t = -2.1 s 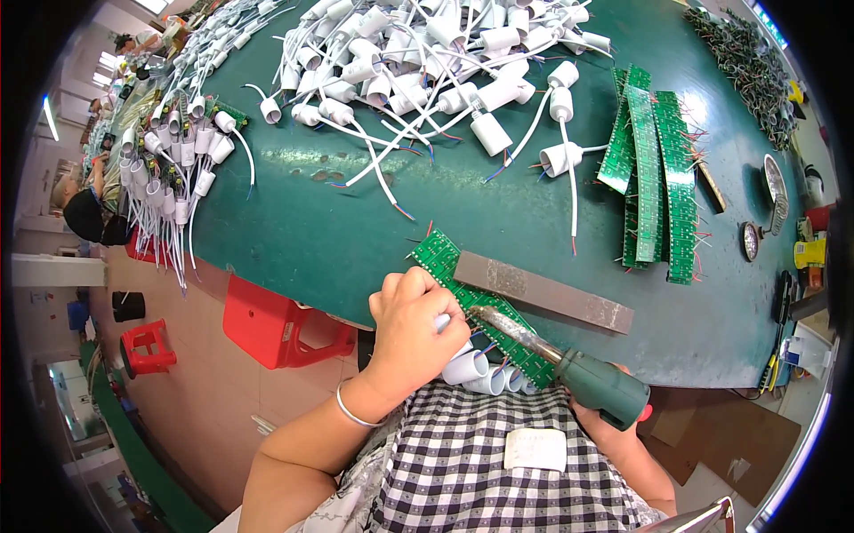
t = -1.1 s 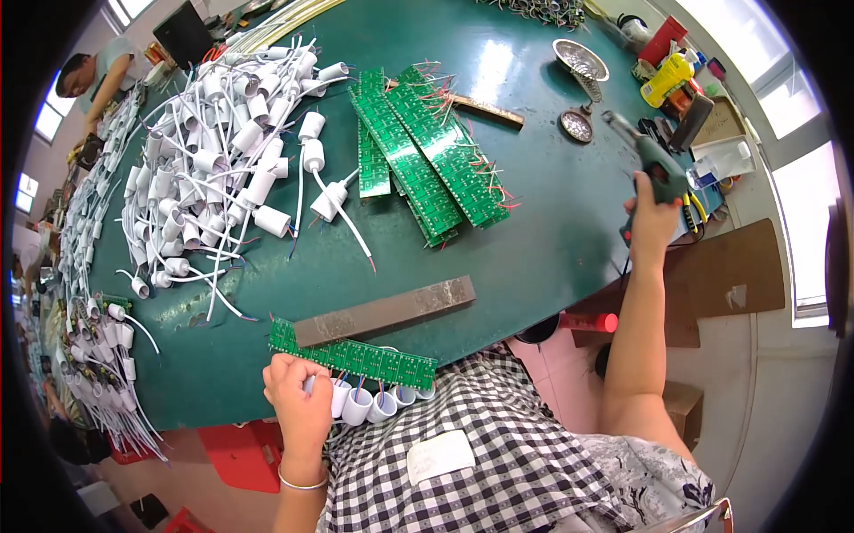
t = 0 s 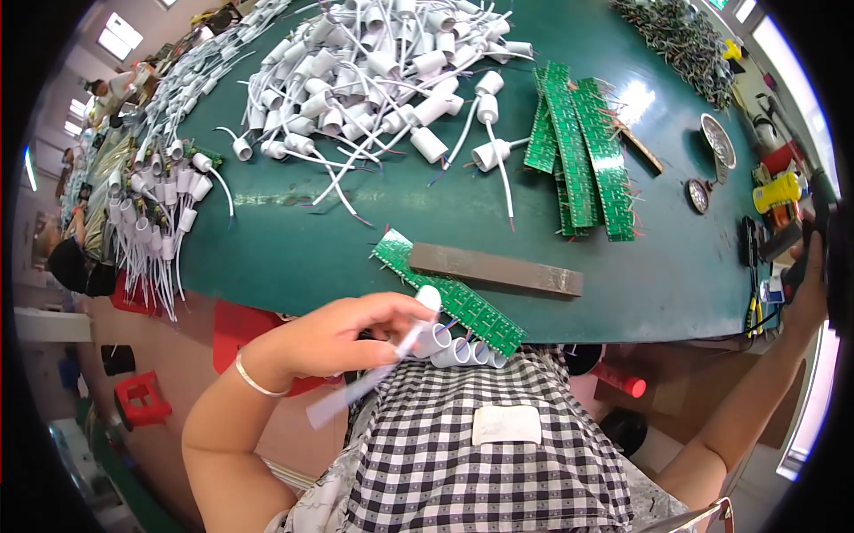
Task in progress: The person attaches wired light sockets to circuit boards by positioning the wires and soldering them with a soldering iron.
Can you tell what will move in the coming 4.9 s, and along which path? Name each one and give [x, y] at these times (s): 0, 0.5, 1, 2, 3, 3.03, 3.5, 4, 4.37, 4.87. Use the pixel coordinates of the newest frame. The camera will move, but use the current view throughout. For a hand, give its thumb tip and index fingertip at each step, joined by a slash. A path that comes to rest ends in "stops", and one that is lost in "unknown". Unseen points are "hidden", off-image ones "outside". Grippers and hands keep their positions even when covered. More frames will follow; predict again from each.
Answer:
green soldering gun: [817, 240] [785, 227] [751, 238] [486, 291] [534, 261] [548, 262] [534, 317] [526, 317] [526, 316] [518, 316]
white wired light socket: [426, 304] [455, 300] stops
white wired light socket: [487, 109] [487, 109] [478, 63] [446, 302] [391, 285] [390, 284] [370, 278] stops
left hand: [400, 352]/[430, 307] [445, 144]/[451, 136] [485, 85]/[486, 55] [440, 324]/[442, 330] [380, 293]/[376, 285] [371, 286]/[366, 279] [379, 275]/[374, 273] stops
right hand: [811, 230]/[811, 213] [776, 238]/[773, 217] [743, 264]/[743, 233] [458, 339]/[457, 305] [490, 320]/[487, 299] [501, 323]/[497, 301] [517, 354]/[506, 332] [512, 356]/[500, 336] stops

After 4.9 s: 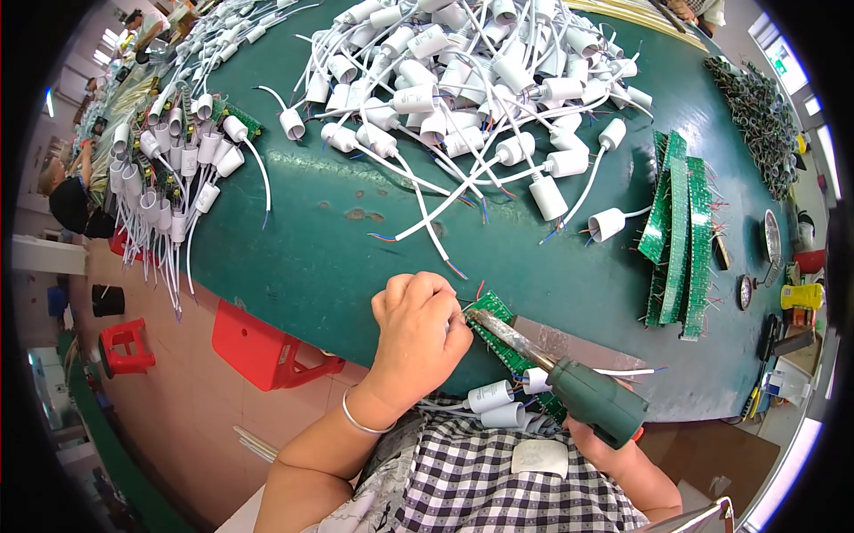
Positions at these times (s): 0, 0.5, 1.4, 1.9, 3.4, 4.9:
white wired light socket: [446, 325] [446, 324] [439, 322] [437, 316] stops

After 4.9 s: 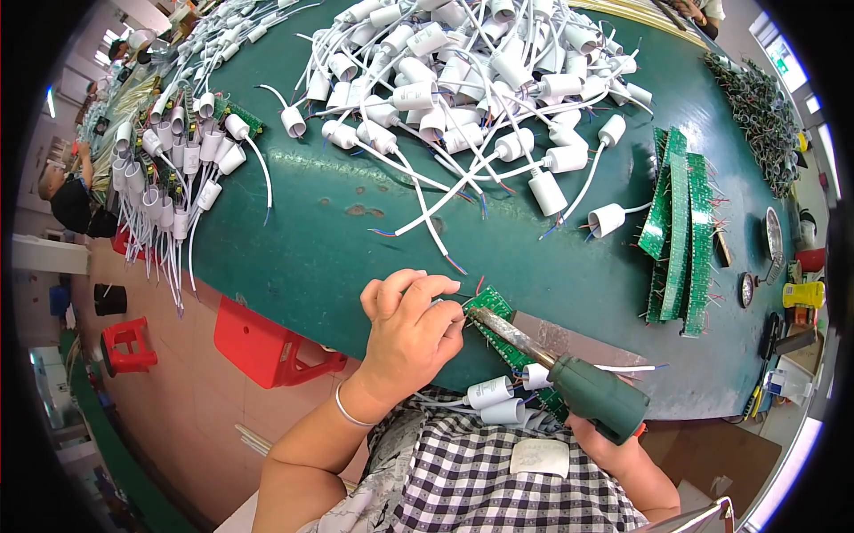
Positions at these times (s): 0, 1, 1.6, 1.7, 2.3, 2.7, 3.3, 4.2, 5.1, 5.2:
green soldering gun: [584, 386] [602, 383] [765, 366] [784, 382] [772, 369] [772, 378] [744, 366] [625, 399] [591, 403] [588, 402]
white wired light socket: [435, 306] [434, 307] [412, 320] [420, 315] [440, 299] stops
white wired light socket: [514, 144] [514, 144] [514, 144] [514, 144] [514, 144] [468, 177] [423, 271] [427, 328] hidden hidden
left hand: [445, 324]/[452, 321] [445, 322]/[450, 321] [425, 318]/[430, 317] [431, 315]/[436, 313] [446, 243]/[442, 222] [396, 199]/[391, 186] [436, 287]/[433, 256] [451, 333]/[457, 323] stops
right hand: [568, 424]/[564, 397] [570, 421]/[569, 396] [729, 384]/[745, 354] [762, 384]/[774, 366] [759, 369]/[763, 355] [751, 383]/[759, 363] [711, 393]/[725, 357] [598, 424]/[596, 404] [573, 435]/[574, 416] [570, 436]/[571, 415]

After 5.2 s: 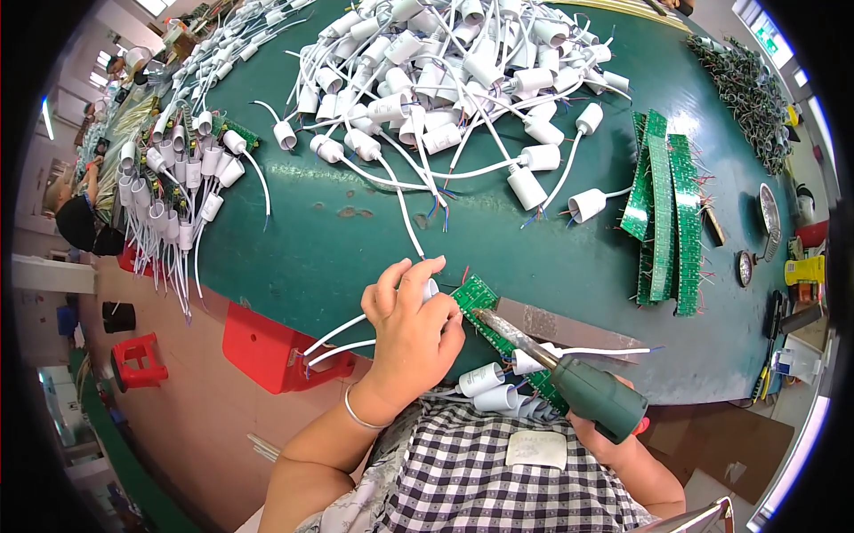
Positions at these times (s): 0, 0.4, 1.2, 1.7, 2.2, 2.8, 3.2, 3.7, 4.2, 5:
green soldering gun: [584, 388] [577, 384] [597, 385] [601, 380] [598, 377] [599, 374] [600, 373] [603, 373] [582, 384] [574, 386]
white wired light socket: hidden hidden hidden hidden hidden [432, 305] [428, 319] [428, 323] [444, 324] [445, 323]
left hand: [449, 321]/[449, 318] [449, 321]/[449, 319] [451, 320]/[449, 319] [452, 318]/[448, 319] [454, 322]/[450, 314] [461, 333]/[456, 329] [453, 338]/[452, 329] [450, 335]/[452, 329] [449, 325]/[449, 323] [452, 323]/[448, 323]
right hand: [569, 423]/[567, 401] [563, 422]/[564, 397] [567, 422]/[565, 403] [569, 416]/[567, 394] [567, 417]/[566, 392] [569, 412]/[571, 384] [571, 411]/[572, 386] [582, 407]/[584, 369] [567, 420]/[568, 395] [565, 422]/[567, 393]

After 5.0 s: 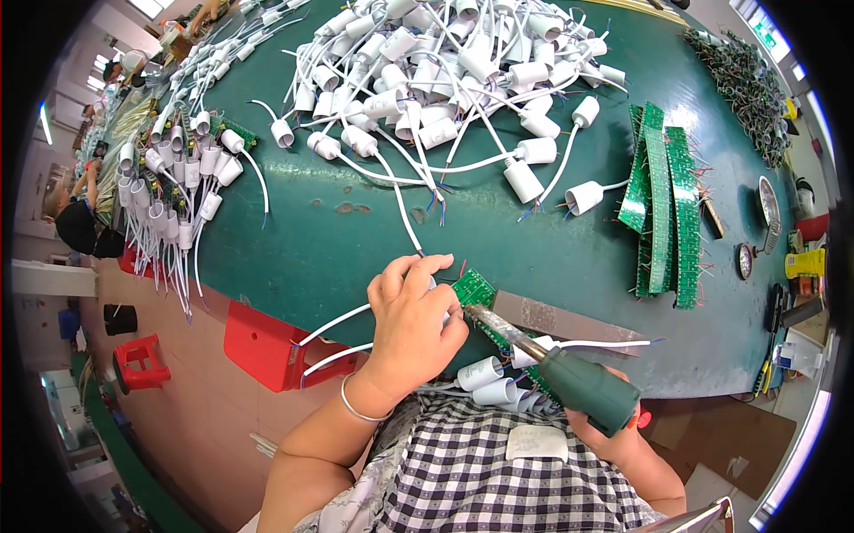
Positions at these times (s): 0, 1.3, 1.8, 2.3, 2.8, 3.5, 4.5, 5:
green soldering gun: [574, 380] [645, 352] [639, 364] [621, 378] [611, 392] [589, 393] [585, 393] [606, 384]
white wired light socket: [380, 104] [387, 104] [401, 178] hidden hidden [453, 338] [456, 336] hidden
left hand: [451, 317]/[446, 317] [390, 146]/[386, 116] [401, 185]/[420, 147] [457, 337]/[464, 328] [456, 333]/[457, 330] [460, 330]/[457, 330] stops
right hand: [565, 416]/[567, 387] [612, 388]/[616, 347] [605, 399]/[617, 354] [592, 410]/[591, 370] [583, 417]/[582, 403] [574, 420]/[576, 400] [580, 425]/[575, 404] [590, 424]/[592, 393]

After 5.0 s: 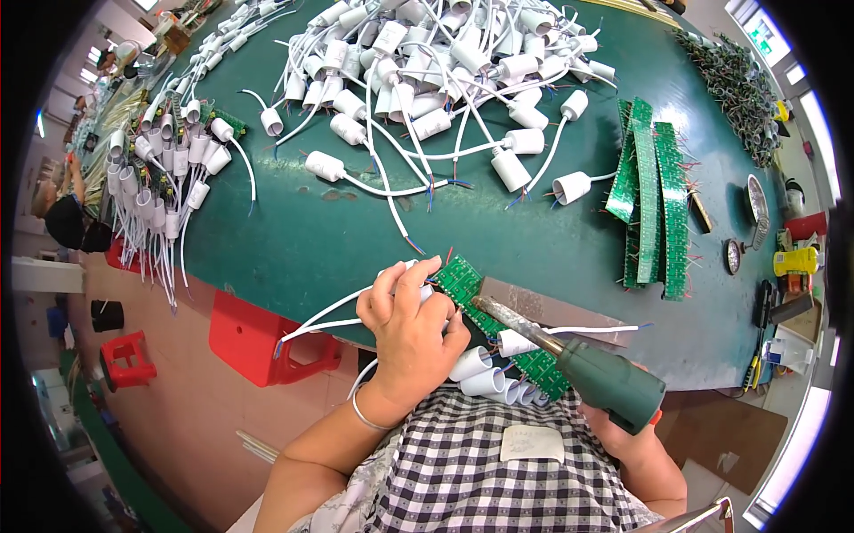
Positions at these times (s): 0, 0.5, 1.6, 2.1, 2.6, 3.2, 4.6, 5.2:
green soldering gun: [595, 374] [596, 367] [578, 368] [581, 369] [632, 345] [634, 353] [592, 373] [575, 368]
white wired light socket: [324, 165] [324, 165] [324, 165] [324, 165] [324, 165] [323, 163] [426, 353] [428, 349]
left hand: [449, 318]/[445, 319] [448, 318]/[444, 318] [445, 322]/[441, 321] [446, 322]/[442, 321] [456, 319]/[449, 315] [336, 153]/[301, 173] [426, 359]/[442, 319] [426, 357]/[437, 320]
right hand: [580, 415]/[582, 383] [580, 404]/[578, 378] [571, 405]/[571, 378] [569, 409]/[577, 372] [604, 378]/[614, 333] [605, 380]/[618, 336] [573, 407]/[573, 383] [563, 406]/[564, 381]

